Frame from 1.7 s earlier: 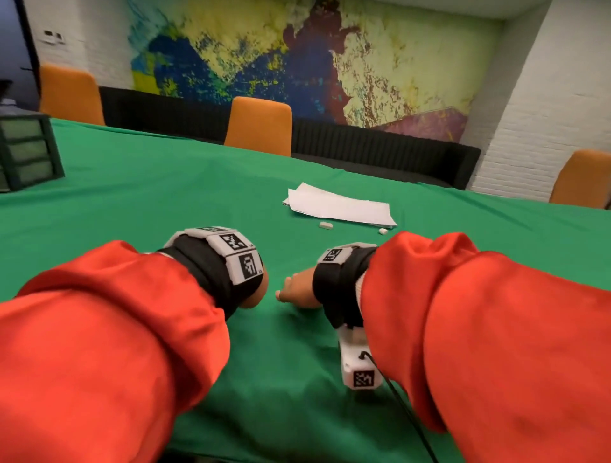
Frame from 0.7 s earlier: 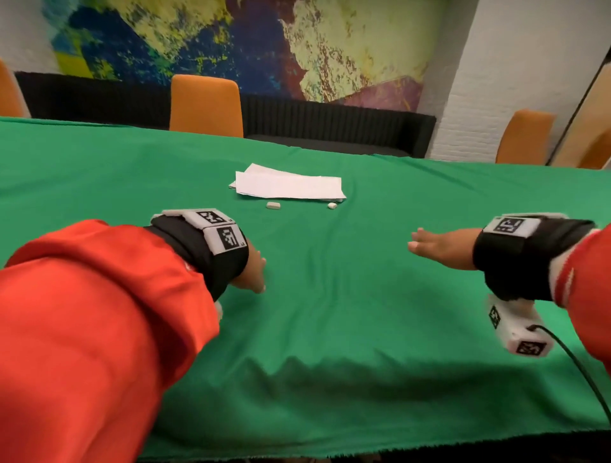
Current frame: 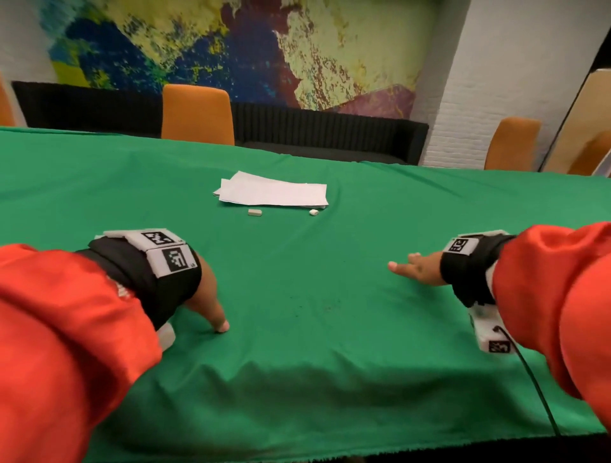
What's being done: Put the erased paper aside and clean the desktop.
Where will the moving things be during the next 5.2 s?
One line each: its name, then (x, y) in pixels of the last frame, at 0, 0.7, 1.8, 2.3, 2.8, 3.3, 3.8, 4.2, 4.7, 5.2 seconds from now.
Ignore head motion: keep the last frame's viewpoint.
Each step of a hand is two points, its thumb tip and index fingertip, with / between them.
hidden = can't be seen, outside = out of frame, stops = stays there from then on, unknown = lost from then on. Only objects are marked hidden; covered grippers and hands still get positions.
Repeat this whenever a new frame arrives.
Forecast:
left hand: (234, 323)/(210, 289) (242, 312)/(209, 296) (276, 297)/(260, 258) (285, 292)/(267, 256) (258, 350)/(257, 302) (230, 403)/(224, 313) (225, 401)/(224, 312) (226, 360)/(213, 309) (225, 363)/(215, 308) (229, 369)/(215, 308)
right hand: (390, 266)/(415, 259) (352, 276)/(364, 253) (318, 279)/(324, 259) (325, 273)/(325, 259) (375, 285)/(386, 269) (401, 300)/(421, 283) (315, 326)/(316, 305) (344, 325)/(370, 298) (373, 320)/(390, 298) (365, 285)/(375, 273)

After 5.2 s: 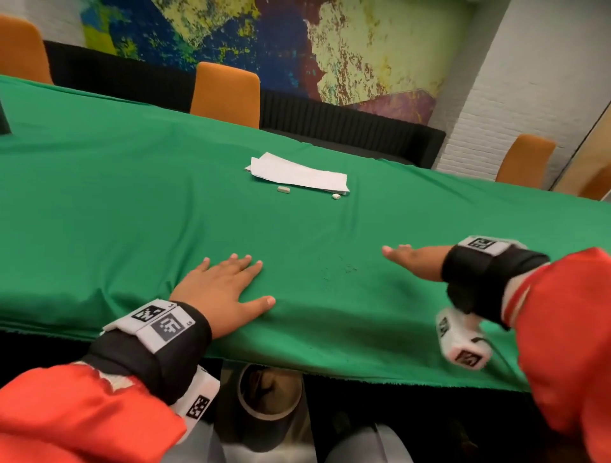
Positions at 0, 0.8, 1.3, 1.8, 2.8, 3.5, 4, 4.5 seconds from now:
dark eraser crumbs: (344, 269) (344, 269) (344, 269) (334, 271) hidden (327, 264) stops
left hand: (282, 296)/(264, 255) (272, 298)/(268, 254) (272, 298)/(267, 254) (272, 298)/(268, 253) (277, 298)/(264, 257) (282, 400)/(275, 402) (250, 402)/(244, 396) (245, 422)/(251, 425)
right hand: (391, 251)/(398, 245) (357, 252)/(393, 255) (337, 252)/(362, 246) (313, 255)/(338, 246) (276, 271)/(281, 259) (341, 415)/(348, 427) (293, 390)/(300, 404) (294, 408)/(294, 406)

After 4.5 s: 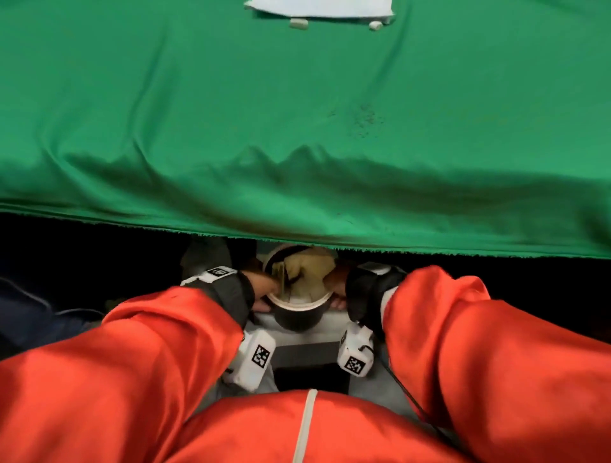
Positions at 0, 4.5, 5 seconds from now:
small dark trash bin: (300, 288) (278, 285) (279, 286)
left hand: (277, 294)/(282, 296) (236, 238)/(231, 257) (224, 257)/(221, 272)
right hand: (326, 281)/(327, 280) (290, 230)/(276, 192) (275, 159)/(273, 154)

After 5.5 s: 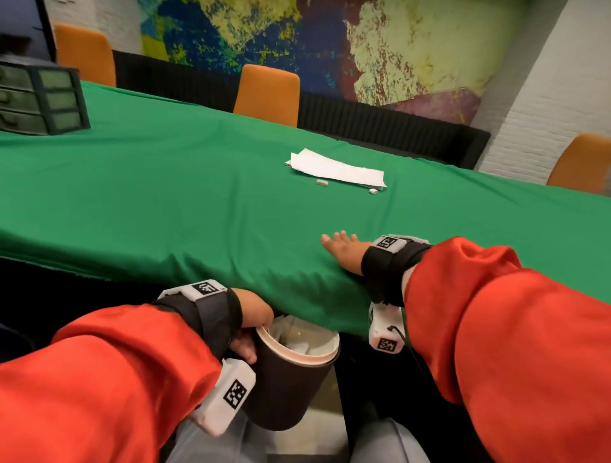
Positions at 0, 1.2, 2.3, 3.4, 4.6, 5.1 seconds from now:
small dark trash bin: (291, 370) (285, 371) (270, 372) (272, 372) (320, 410) (316, 402)
left hand: (256, 338)/(257, 351) (254, 327)/(251, 345) (235, 332)/(232, 352) (237, 330)/(236, 350) (280, 381)/(287, 403) unknown
right hand: (339, 238)/(345, 229) (294, 272)/(284, 264) (304, 238)/(307, 229) (283, 289)/(276, 288) (384, 372)/(389, 368) (359, 406)/(353, 396)

